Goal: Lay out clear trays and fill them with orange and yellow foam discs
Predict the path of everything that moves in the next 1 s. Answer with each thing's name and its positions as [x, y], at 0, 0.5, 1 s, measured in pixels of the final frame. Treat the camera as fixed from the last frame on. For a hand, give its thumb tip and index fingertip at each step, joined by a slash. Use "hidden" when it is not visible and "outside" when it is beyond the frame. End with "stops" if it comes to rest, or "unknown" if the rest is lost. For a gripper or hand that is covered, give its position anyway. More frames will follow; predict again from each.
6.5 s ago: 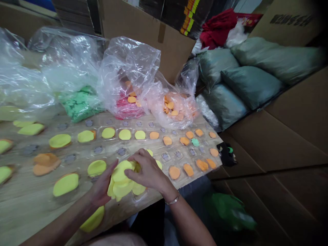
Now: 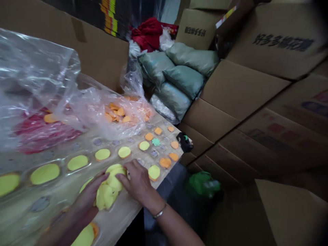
yellow foam disc: hidden [154, 162] [167, 162]
right hand: [117, 177]/[120, 170] [156, 162]/[155, 157] [148, 162]/[147, 160]

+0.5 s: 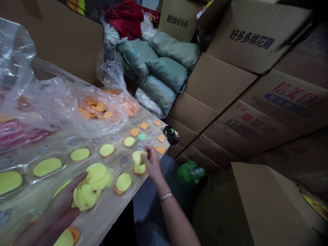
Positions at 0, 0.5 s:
yellow foam disc: [138, 157] [152, 156]
right hand: [141, 157]/[140, 153] [132, 158]/[130, 156]

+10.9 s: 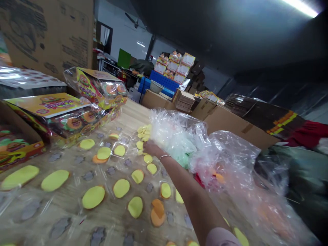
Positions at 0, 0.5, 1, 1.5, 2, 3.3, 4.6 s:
orange foam disc: [157, 207] [157, 207] [157, 207] [157, 207] [157, 207] [164, 224] hidden
orange foam disc: [157, 218] [157, 218] [157, 218] [157, 218] [157, 218] outside hidden

